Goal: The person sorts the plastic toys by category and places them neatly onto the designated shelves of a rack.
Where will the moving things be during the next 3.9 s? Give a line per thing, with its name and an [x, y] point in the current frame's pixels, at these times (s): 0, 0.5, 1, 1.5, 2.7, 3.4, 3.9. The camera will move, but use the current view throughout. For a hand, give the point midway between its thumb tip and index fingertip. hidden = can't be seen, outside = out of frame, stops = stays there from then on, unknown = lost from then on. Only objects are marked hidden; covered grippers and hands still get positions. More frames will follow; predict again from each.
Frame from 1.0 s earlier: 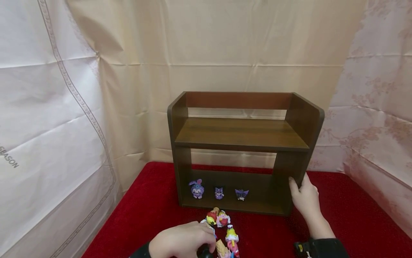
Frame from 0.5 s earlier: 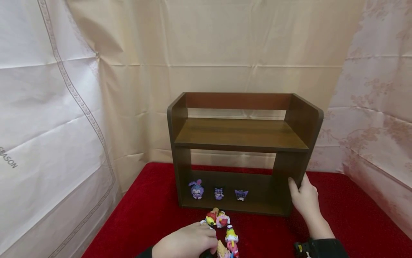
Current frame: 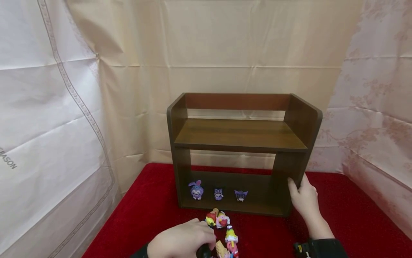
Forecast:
black and purple figurine: [204, 252] [201, 243] [203, 238] [203, 229] [208, 205] [221, 193] [229, 188]
left hand: outside [207, 248] [207, 242] [207, 233] [211, 206] [223, 194] [232, 188]

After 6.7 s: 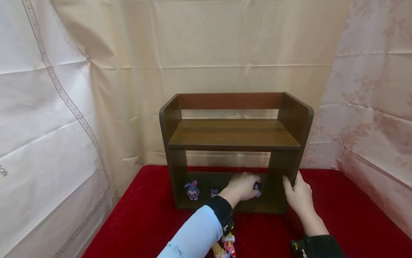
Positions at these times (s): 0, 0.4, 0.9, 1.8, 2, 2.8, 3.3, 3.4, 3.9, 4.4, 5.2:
left hand: [260, 188] [259, 190] [258, 192] [257, 190] [258, 190] [259, 191] [260, 192] [260, 192] [259, 182] [253, 175] [222, 170]

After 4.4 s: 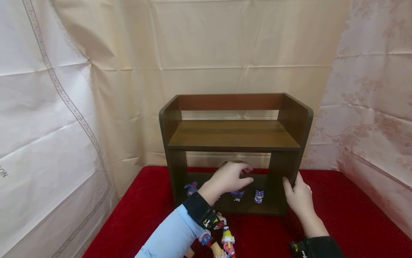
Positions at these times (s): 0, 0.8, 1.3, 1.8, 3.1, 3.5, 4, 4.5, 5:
left hand: [253, 176] [222, 170] [196, 164] [178, 160] [170, 160] stops
right hand: [287, 175] [287, 171] [302, 161] [289, 165] [239, 201] [230, 222] [225, 238] [229, 245] [232, 248]

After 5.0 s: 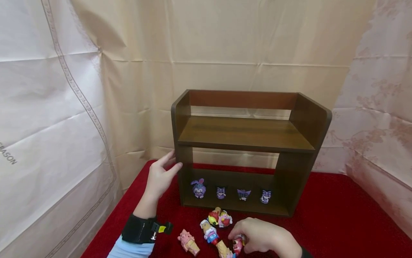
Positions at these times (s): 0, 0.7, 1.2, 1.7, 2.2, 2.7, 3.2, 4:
pink bear in yellow sundae cup toy: [239, 244] [241, 246] [244, 245] [243, 237] [241, 219] [243, 203] [243, 178] [232, 132]
right hand: [238, 247] [240, 250] [245, 250] [242, 240] [236, 223] [238, 207] [238, 180] [228, 136]

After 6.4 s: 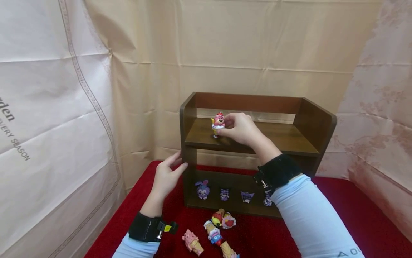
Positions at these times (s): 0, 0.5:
pink bear in yellow sundae cup toy: [218, 125] [207, 124]
right hand: [220, 127] [208, 127]

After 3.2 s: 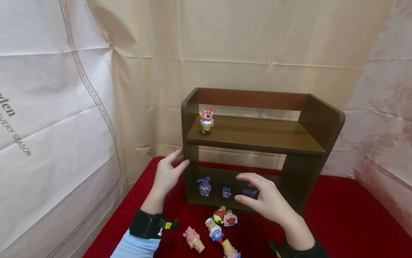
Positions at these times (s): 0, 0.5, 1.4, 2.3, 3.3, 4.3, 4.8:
right hand: [236, 188] [235, 197] [231, 213] [228, 222] [231, 225] [233, 227] [232, 222]

